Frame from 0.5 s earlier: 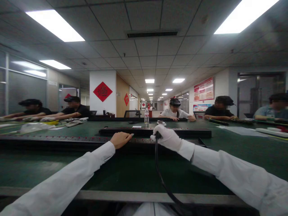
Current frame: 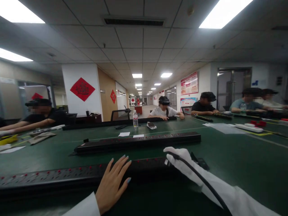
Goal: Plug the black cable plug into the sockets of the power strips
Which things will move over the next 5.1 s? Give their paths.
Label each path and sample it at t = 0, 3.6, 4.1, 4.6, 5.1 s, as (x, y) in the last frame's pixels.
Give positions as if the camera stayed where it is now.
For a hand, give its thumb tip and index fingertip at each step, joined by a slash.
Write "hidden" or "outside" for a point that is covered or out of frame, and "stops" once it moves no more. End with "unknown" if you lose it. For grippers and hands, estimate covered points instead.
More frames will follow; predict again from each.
right hand: (169, 153)/(168, 151) (168, 154)/(167, 152) (166, 158)/(168, 156) (167, 154)/(169, 155) (167, 148)/(170, 149)

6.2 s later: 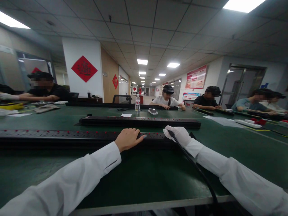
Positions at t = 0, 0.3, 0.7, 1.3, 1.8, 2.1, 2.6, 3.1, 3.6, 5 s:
black cable with plug: (171, 134) (167, 133) (161, 134) (160, 134) (160, 134) (160, 134) (160, 136) (160, 133) (162, 134) (163, 134)
left hand: (145, 136)/(138, 135) (141, 136)/(136, 134) (135, 135)/(131, 133) (135, 136)/(131, 133) (136, 138)/(131, 134) (136, 140)/(130, 134) (137, 140)/(130, 135) (136, 140)/(130, 134) (136, 139)/(133, 129) (139, 140)/(132, 133)
right hand: (166, 130)/(167, 132) (162, 130)/(164, 131) (157, 131)/(160, 131) (155, 132)/(158, 131) (156, 133)/(157, 130) (157, 134)/(157, 131) (158, 135)/(158, 133) (155, 133)/(157, 132) (158, 129)/(158, 127) (156, 131)/(160, 132)

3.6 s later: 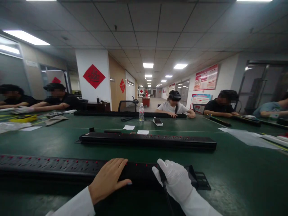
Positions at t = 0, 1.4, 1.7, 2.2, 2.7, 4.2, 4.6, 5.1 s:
left hand: (130, 181)/(129, 161) (132, 185)/(126, 167) (132, 186)/(127, 167) (132, 186)/(128, 167) stops
right hand: (158, 169)/(158, 163) (155, 172)/(161, 170) (155, 172)/(160, 170) (155, 172)/(161, 171) (156, 172)/(161, 171) (155, 176)/(162, 170) (155, 174)/(159, 171) (155, 176)/(157, 171)

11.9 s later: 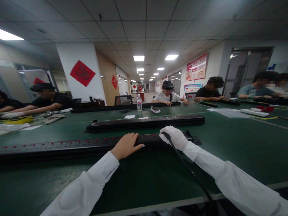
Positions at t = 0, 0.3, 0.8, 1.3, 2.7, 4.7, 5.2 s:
black cable with plug: (167, 136) (167, 136) (166, 135) (167, 136) (177, 133) hidden (182, 130)
right hand: (162, 135)/(162, 134) (162, 134)/(161, 134) (161, 134)/(161, 133) (160, 135)/(162, 134) (172, 132)/(175, 133) unknown

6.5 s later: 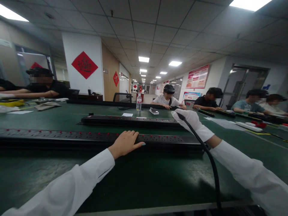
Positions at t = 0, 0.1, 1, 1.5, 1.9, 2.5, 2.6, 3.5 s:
black cable with plug: (181, 117) (179, 122) (180, 118) (173, 137) (173, 137) (174, 137) stops
right hand: (173, 115)/(176, 118) (171, 120)/(175, 124) (171, 118)/(175, 119) (167, 134)/(170, 136) (167, 135)/(170, 136) (167, 135)/(171, 134) (168, 135)/(171, 132) (171, 133)/(168, 135)

